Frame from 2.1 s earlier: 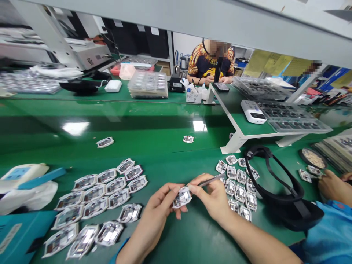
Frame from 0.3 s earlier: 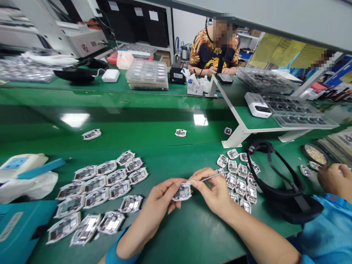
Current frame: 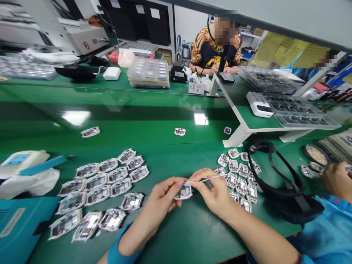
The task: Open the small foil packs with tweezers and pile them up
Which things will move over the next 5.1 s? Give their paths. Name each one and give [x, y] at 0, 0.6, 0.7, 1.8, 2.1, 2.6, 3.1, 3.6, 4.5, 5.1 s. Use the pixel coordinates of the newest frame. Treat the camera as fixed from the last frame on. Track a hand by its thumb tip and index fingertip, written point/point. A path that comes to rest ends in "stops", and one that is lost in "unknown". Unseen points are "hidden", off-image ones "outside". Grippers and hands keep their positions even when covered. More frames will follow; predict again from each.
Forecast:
left hand: [187, 180]/[190, 184] [189, 181]/[189, 184] [189, 180]/[189, 184] [189, 185]/[190, 181] [188, 185]/[188, 181] [188, 186]/[188, 180] [187, 180]/[186, 178] [188, 182]/[187, 180] [187, 178]/[186, 179] [193, 193]/[188, 175]
right hand: [193, 182]/[192, 184] [191, 182]/[190, 183] [192, 180]/[191, 180] [194, 177]/[196, 178] [192, 182]/[191, 183] [192, 181]/[191, 181] [193, 179]/[193, 180] [192, 181]/[191, 181] [192, 180]/[191, 180] [194, 177]/[193, 178]

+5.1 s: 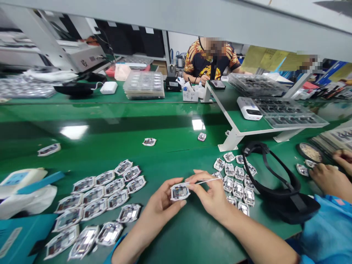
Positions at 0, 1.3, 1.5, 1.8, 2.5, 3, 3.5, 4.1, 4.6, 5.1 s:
metal tweezers: [206, 181] [193, 201] [199, 194] [204, 183] [203, 179] [203, 176] [204, 181] [203, 176] stops
small white and silver pack: [180, 192] [157, 141] stops
small white and silver pack: [149, 142] [143, 143] [151, 152] [181, 181] [174, 189] [176, 190] [176, 191] [178, 189] stops
left hand: [188, 199]/[184, 183] [153, 145]/[142, 142] [162, 153]/[152, 147] [184, 184]/[180, 170] [181, 188]/[182, 179] [182, 189]/[185, 182] [181, 188]/[185, 183] [185, 193]/[184, 184] [186, 193]/[186, 183] [182, 187]/[184, 182]
right hand: [188, 184]/[188, 184] [178, 205]/[180, 203] [185, 196]/[186, 194] [187, 186]/[190, 186] [188, 184]/[189, 184] [190, 180]/[192, 180] [187, 185]/[188, 186] [188, 181]/[191, 180] stops

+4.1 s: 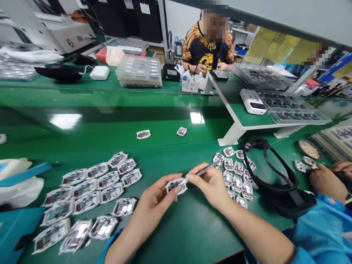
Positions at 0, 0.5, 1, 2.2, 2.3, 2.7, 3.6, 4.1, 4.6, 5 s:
left hand: [183, 188]/[183, 178] [185, 189]/[184, 178] [181, 183]/[182, 177] [176, 182]/[182, 178] [177, 183]/[183, 179] [180, 186]/[185, 179] stops

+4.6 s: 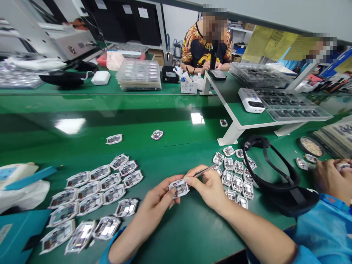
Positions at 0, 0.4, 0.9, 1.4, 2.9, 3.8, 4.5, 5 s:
metal tweezers: [200, 173] [202, 173] [202, 172] [204, 176] [202, 186] [202, 174] [201, 179] [201, 180]
small white and silver pack: [179, 188] [181, 188] [182, 188] [175, 191] [163, 198] [167, 196] [172, 193] [180, 188]
left hand: [180, 185]/[185, 179] [180, 184]/[183, 177] [180, 183]/[184, 177] [181, 183]/[184, 177] [177, 181]/[180, 185] [180, 182]/[183, 185] [180, 181]/[181, 186] [180, 181]/[182, 180]
right hand: [185, 178]/[187, 178] [185, 178]/[187, 177] [186, 176]/[187, 176] [188, 178]/[188, 179] [183, 189]/[182, 191] [185, 181]/[186, 181] [184, 183]/[183, 184] [184, 183]/[183, 183]

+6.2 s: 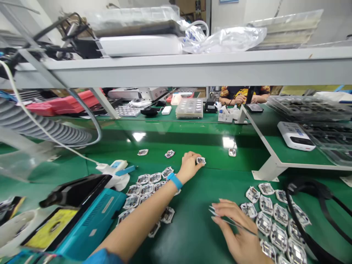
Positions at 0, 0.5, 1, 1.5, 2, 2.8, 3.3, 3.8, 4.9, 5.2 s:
metal tweezers: [232, 221] [231, 223] [231, 223] [235, 211] [235, 212] [235, 220] [235, 204] [236, 199] stops
small white and silver pack: [201, 161] [191, 154] stops
small white and silver pack: [170, 154] [173, 155] [175, 156] [206, 199] [209, 198] [210, 202] [211, 207] stops
left hand: [203, 162]/[202, 157] [181, 151]/[178, 146] [179, 156]/[178, 153] [216, 206]/[212, 192] [214, 205]/[211, 191] [215, 203]/[213, 196] [211, 201]/[213, 201] [212, 202]/[216, 199] [215, 208]/[216, 199] [212, 204]/[216, 198]
right hand: [219, 218]/[216, 217] [218, 216]/[214, 216] [218, 218]/[215, 217] [222, 208]/[220, 208] [216, 206]/[216, 208] [215, 211]/[214, 212] [220, 202]/[220, 203] [222, 197]/[223, 200] stops

